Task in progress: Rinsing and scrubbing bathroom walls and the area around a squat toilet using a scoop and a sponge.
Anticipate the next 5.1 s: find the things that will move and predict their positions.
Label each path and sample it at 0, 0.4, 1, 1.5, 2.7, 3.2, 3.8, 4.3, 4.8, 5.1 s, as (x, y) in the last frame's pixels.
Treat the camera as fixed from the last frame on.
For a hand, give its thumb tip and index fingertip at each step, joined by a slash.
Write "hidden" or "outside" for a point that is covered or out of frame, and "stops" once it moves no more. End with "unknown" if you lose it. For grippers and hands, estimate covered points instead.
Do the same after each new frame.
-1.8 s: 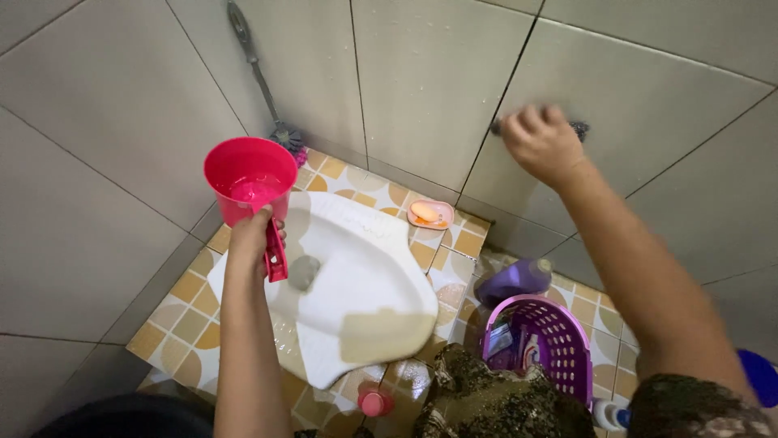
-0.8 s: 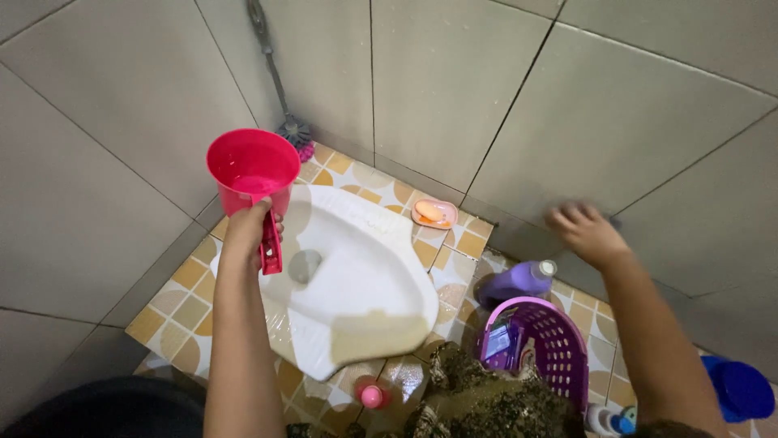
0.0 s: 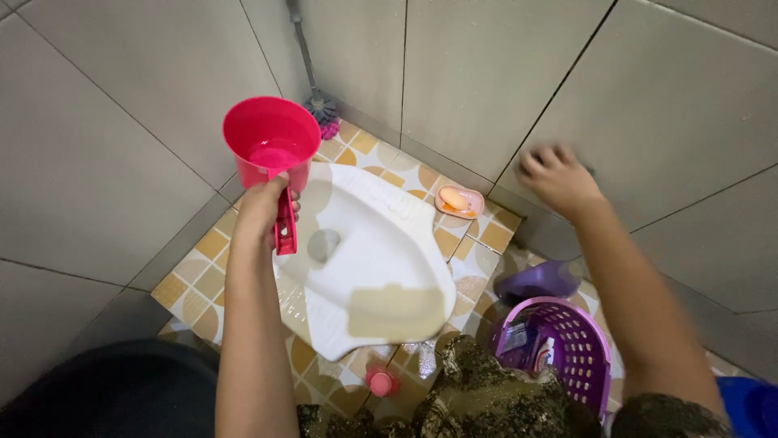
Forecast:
pink plastic water scoop: (272, 147) (288, 149) (287, 141) (288, 141) (300, 141) (290, 139) (296, 126) (289, 131) stops
dark grey scrubbing sponge: (553, 161) (558, 124) (458, 159) (472, 223) (473, 184) (417, 158) (486, 194) (455, 175) (498, 202) (462, 184)
pink soap dish with orange soap: (459, 202) (459, 202) (459, 202) (454, 216) (468, 239) stops
left hand: (284, 177)/(294, 188) (296, 180)/(304, 188) (299, 172)/(302, 180) (299, 171)/(303, 181) (325, 175)/(321, 183) (309, 175)/(310, 186) (316, 168)/(316, 178) (307, 174)/(305, 183) stops
right hand: (548, 182)/(520, 169) (555, 129)/(529, 131) (455, 170)/(453, 154) (461, 204)/(461, 202) (475, 182)/(479, 170) (428, 181)/(420, 161) (495, 210)/(488, 197) (450, 192)/(446, 175) (501, 216)/(495, 200) (463, 197)/(456, 179)

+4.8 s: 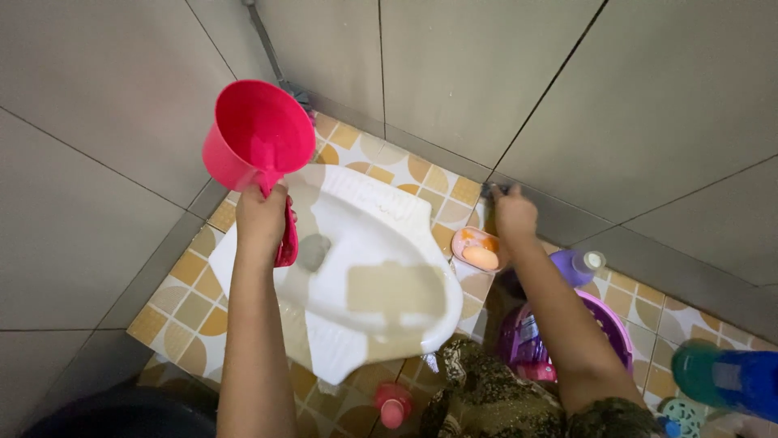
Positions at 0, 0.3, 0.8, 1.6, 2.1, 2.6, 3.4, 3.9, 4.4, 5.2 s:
pink plastic water scoop: (259, 136) (256, 138) (242, 142) (230, 144) (242, 147) (252, 139) (284, 106) (81, 380) outside outside
dark grey scrubbing sponge: (496, 190) (455, 174) (468, 175) (440, 163) (385, 143) (469, 180) (410, 164) (436, 176) (433, 178) (446, 172)
left hand: (282, 185)/(286, 196) (280, 184)/(285, 199) (268, 188)/(271, 200) (257, 187)/(261, 199) (267, 193)/(269, 204) (279, 192)/(278, 199) (300, 193)/(291, 181) outside outside outside
right hand: (501, 205)/(493, 188) (458, 188)/(449, 169) (470, 190)/(460, 172) (446, 197)/(443, 161) (391, 167)/(383, 141) (475, 191)/(477, 182) (415, 161)/(404, 162) (444, 170)/(437, 174) (443, 174)/(435, 175) (454, 170)/(447, 171)

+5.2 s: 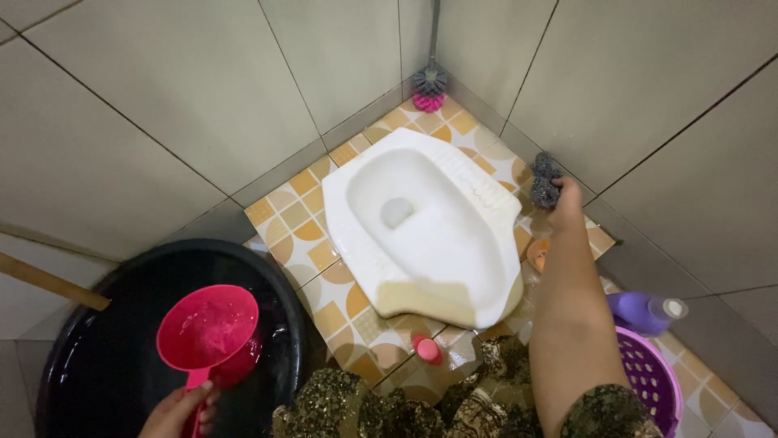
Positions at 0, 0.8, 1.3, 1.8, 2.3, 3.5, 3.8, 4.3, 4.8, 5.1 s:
pink plastic water scoop: (208, 330) (270, 237) (374, 151) (366, 155) (202, 266) (292, 275) (263, 285) (265, 281) stops
dark grey scrubbing sponge: (546, 181) (504, 163) (445, 167) (450, 136) (284, 36) outside outside outside (122, 117) outside
left hand: (211, 383)/(210, 395) (261, 290)/(258, 304) (372, 196)/(361, 207) (366, 187)/(361, 181) (210, 298)/(213, 306) (304, 323)/(307, 328) (274, 336)/(278, 341) (272, 335)/(279, 333) (272, 334)/(277, 333) (272, 336)/(275, 339)
right hand: (555, 181)/(546, 182) (507, 175)/(522, 144) (447, 169)/(444, 142) (451, 119)/(450, 116) (302, 44)/(278, 19) outside outside outside (153, 102)/(97, 106) (175, 10)/outside

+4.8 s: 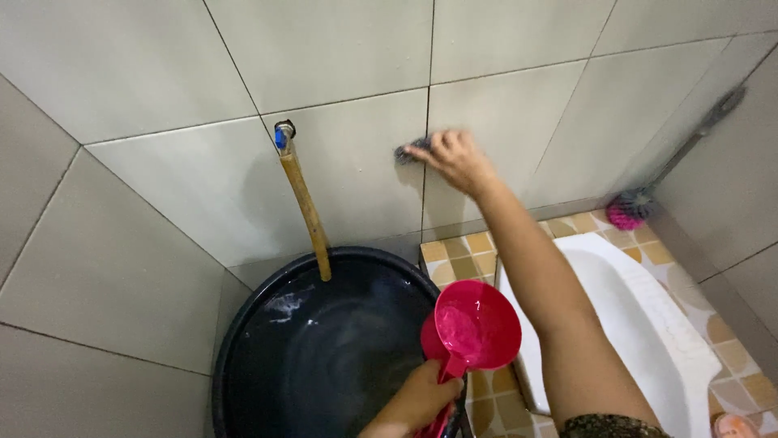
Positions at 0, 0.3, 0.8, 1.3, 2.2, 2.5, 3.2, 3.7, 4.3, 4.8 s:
pink plastic water scoop: (472, 328) (473, 329) (467, 319) (411, 277) (419, 276) (430, 277) (644, 307) (746, 365) (772, 363) outside
dark grey scrubbing sponge: (416, 151) (500, 56) (486, 211) (462, 300) (550, 263) (555, 269) (666, 322) (719, 415) outside hidden
left hand: (459, 380)/(460, 381) (461, 383)/(459, 387) (459, 374)/(453, 373) (424, 332)/(416, 319) (432, 332)/(418, 314) (444, 338)/(426, 319) (623, 375)/(596, 359) (712, 413)/(686, 398) (725, 403)/(701, 396) (707, 407)/(689, 404)
right hand: (441, 148)/(408, 138) (499, 94)/(508, 54) (488, 213)/(479, 188) (457, 286)/(450, 287) (561, 260)/(560, 240) (567, 270)/(563, 251) (655, 302)/(646, 293) (725, 370)/(705, 381) outside outside

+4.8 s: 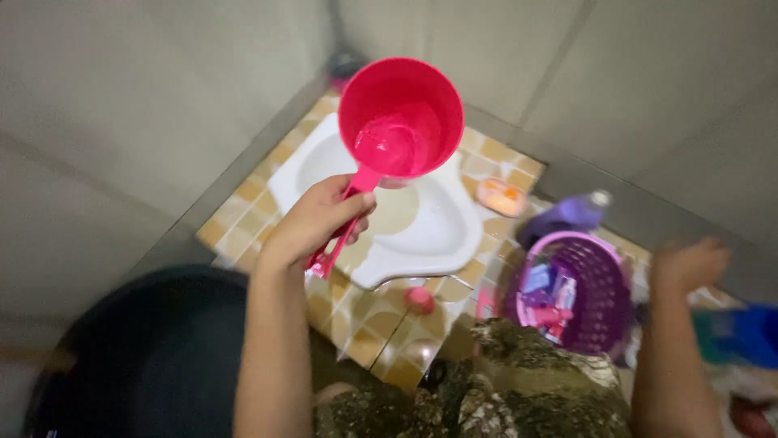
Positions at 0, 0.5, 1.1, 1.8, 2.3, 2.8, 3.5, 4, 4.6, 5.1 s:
pink plastic water scoop: (400, 122) (143, 358) (177, 348) (67, 92) hidden hidden hidden hidden hidden hidden
left hand: (372, 200)/(365, 207) (176, 418)/(169, 413) (196, 394)/(198, 405) unknown
right hand: (674, 242)/(708, 241) (523, 132)/(519, 106) (437, 129)/(426, 128) outside unknown

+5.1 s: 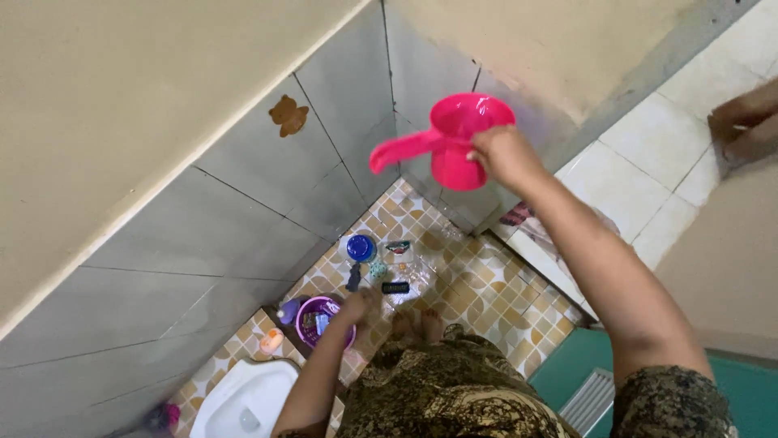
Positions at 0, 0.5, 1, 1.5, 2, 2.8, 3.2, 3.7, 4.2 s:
pink plastic water scoop: (467, 141) (452, 168) (464, 148) (448, 149) (435, 137) (390, 97) (390, 127) (348, 113) (335, 131)
left hand: (375, 299)/(374, 300) (332, 159)/(328, 149) (221, 185)/(229, 160) (204, 208)/(214, 175) stops
right hand: (468, 159)/(478, 157) (457, 163)/(456, 155) (465, 162)/(472, 160) (447, 134)/(458, 133) (435, 140)/(441, 135) (398, 106)/(403, 101) (384, 126)/(390, 123) (362, 116)/(364, 112) (326, 139)/(334, 133)

